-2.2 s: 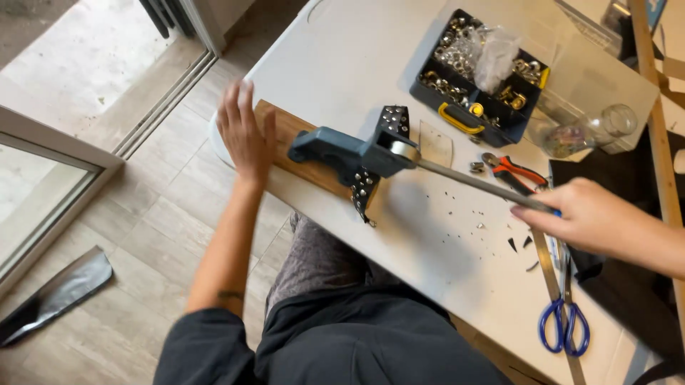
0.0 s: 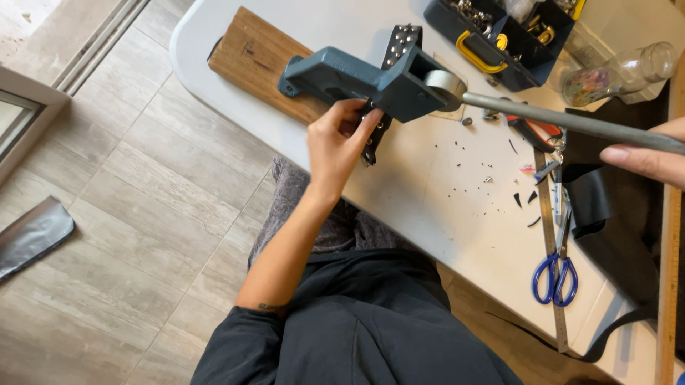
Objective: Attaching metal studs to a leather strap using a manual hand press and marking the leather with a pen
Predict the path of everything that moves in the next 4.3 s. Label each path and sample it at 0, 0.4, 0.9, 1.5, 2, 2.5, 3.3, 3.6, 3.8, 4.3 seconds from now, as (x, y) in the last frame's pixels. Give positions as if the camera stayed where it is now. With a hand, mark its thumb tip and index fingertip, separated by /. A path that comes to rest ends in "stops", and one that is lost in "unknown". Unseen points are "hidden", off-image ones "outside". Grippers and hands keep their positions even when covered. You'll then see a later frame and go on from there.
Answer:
blue hand press with metal lever and wooden base: hidden (391, 98) (383, 106) (391, 91) (384, 92) (390, 107) (379, 117) (375, 96) (379, 89) (381, 99)
black studded leather strap: (383, 115) (389, 67) (389, 67) (385, 129) (398, 69) (397, 71) (388, 93) (388, 93) (388, 93) (381, 133)
left hand: (371, 110)/(360, 104) outside outside (377, 131)/(370, 117) (377, 126)/(372, 115) (375, 122)/(372, 116) (309, 36)/(291, 39) (284, 23)/(276, 31) (346, 128)/(325, 112) (370, 143)/(370, 133)

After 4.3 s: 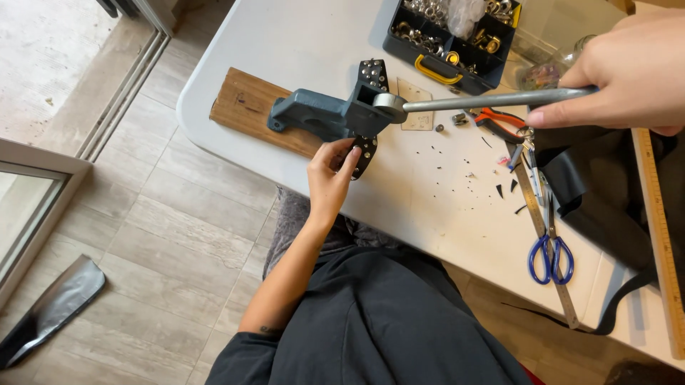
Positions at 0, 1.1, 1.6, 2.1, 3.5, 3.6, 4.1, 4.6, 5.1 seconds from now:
blue hand press with metal lever and wooden base: (358, 113) (365, 116) (360, 118) (356, 126) (370, 113) (372, 114) (368, 116) (365, 133) (354, 104)
black studded leather strap: (366, 141) (363, 141) (363, 91) (363, 91) (359, 87) (360, 86) (360, 85) (360, 85) (368, 72)
left hand: (357, 151)/(356, 143) (354, 149)/(350, 143) (258, 62)/(238, 19) (236, 53)/(218, 19) (346, 135)/(345, 129) (347, 137)/(345, 131) (277, 80)/(258, 76) (269, 80)/(260, 39) (336, 145)/(323, 136)
right hand: (532, 128)/(590, 138) (539, 149)/(602, 160) (546, 167)/(586, 176) (499, 173)/(505, 181) (559, 137)/(630, 148) (552, 144)/(625, 149) (541, 152)/(608, 152) (509, 187)/(507, 191) (516, 147)/(556, 162)

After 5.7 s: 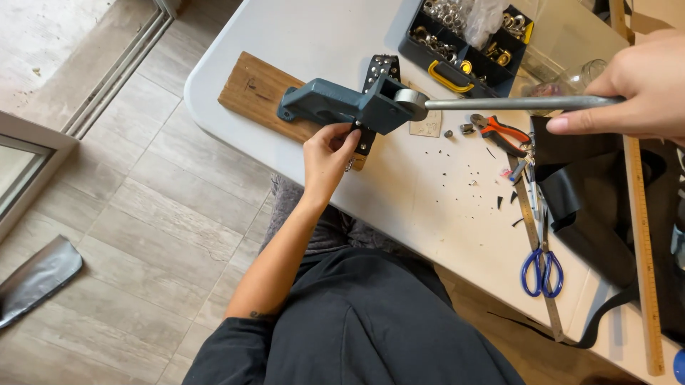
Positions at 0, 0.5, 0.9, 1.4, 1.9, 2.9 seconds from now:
blue hand press with metal lever and wooden base: (372, 106) (380, 113) (378, 116) (375, 131) (365, 97) (379, 111)
left hand: (356, 133)/(355, 131) (358, 136)/(356, 133) (274, 49)/(255, 16) (268, 48)/outside (359, 136)/(349, 122) (362, 142)/(362, 131)
right hand: (551, 129)/(634, 127) (545, 155)/(611, 171) (548, 163)/(606, 174) (515, 181)/(504, 179) (539, 128)/(602, 128) (550, 159)/(623, 159)

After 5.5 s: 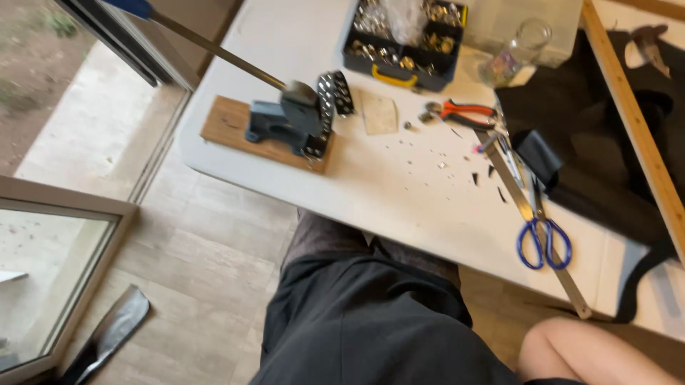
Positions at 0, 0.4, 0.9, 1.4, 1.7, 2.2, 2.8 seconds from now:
black studded leather strap: (326, 102) (326, 102) (338, 99) (359, 90) (408, 142) (415, 193) (414, 195)
left hand: (116, 367)/(115, 382) (302, 203)/(301, 208) (336, 149)/(306, 143) (323, 154)/(317, 149) (325, 203)/(322, 195) (338, 193)/(338, 180) (335, 185)/(336, 187)
right hand: (449, 246)/(468, 224) (435, 191)/(433, 187) (330, 111)/(328, 100) (394, 70)/(419, 27) (488, 96)/(587, 60) (510, 213)/(544, 195) (516, 218)/(521, 228)

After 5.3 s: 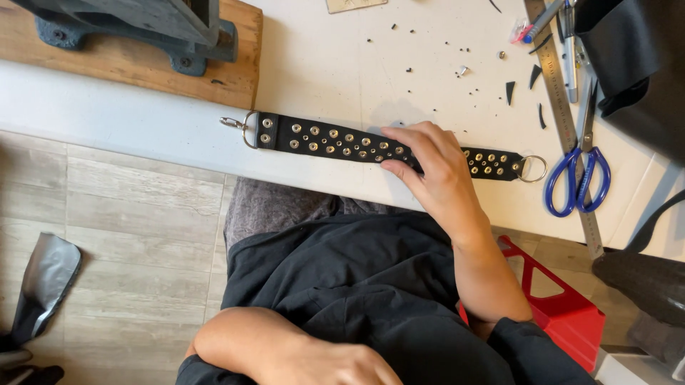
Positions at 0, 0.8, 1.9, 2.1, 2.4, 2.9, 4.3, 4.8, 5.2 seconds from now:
black studded leather strap: (375, 147) (499, 180) (536, 220) (536, 222) (481, 186) (397, 135) (392, 141) (395, 143) (421, 127)
grey pen with blue tip: (570, 56) (570, 56) (570, 56) (570, 56) (570, 56) (570, 56) (560, 22) (637, 16) (682, 125)
left hand: outside (471, 234)/(470, 220) (506, 252)/(493, 238) (501, 246)/(493, 235) (455, 219)/(455, 206) (361, 118)/(357, 115) (352, 137)/(347, 132) (356, 139)/(350, 140) (407, 137)/(399, 140)
right hand: (379, 163)/(383, 128) (507, 236)/(577, 195) (522, 263)/(604, 277) (516, 250)/(595, 271) (484, 228)/(521, 207) (494, 126)/(501, 116) (557, 42)/(568, 15) (656, 18)/outside (655, 119)/(637, 85)

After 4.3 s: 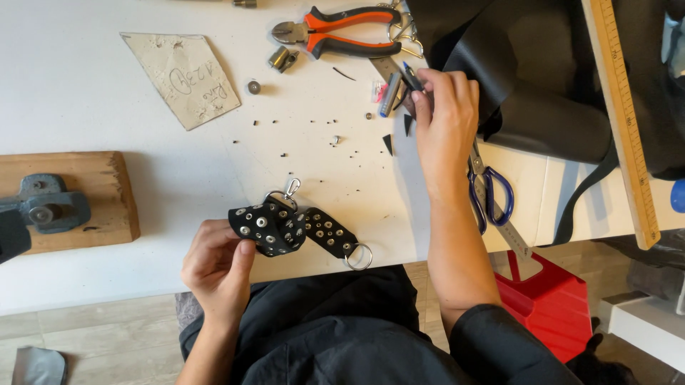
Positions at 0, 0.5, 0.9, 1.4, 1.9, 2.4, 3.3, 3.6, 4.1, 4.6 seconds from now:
black studded leather strap: (291, 228) (294, 230) (297, 225) (310, 278) (318, 271) (318, 261) (323, 262) stops
grey pen with blue tip: (414, 81) (457, 85) (482, 213) outside outside (425, 381) (417, 377) outside (415, 383) (417, 374)
left hand: (248, 239)/(244, 232) (251, 241)/(249, 238) (286, 239)/(282, 241) (311, 337)/(305, 324) (319, 339)/(315, 324) (319, 333)/(320, 315) (321, 328)/(321, 315) (325, 329)/(321, 317) (325, 332)/(324, 316) (324, 325)/(323, 310)
right hand: (421, 94)/(419, 74) (474, 83)/(461, 61) (468, 203)/(455, 167) (390, 363)/(400, 327) (400, 364)/(407, 332) (410, 366)/(423, 330) (399, 357)/(410, 327) (398, 367)/(409, 334) (397, 360)/(409, 335) (398, 353)/(407, 325)

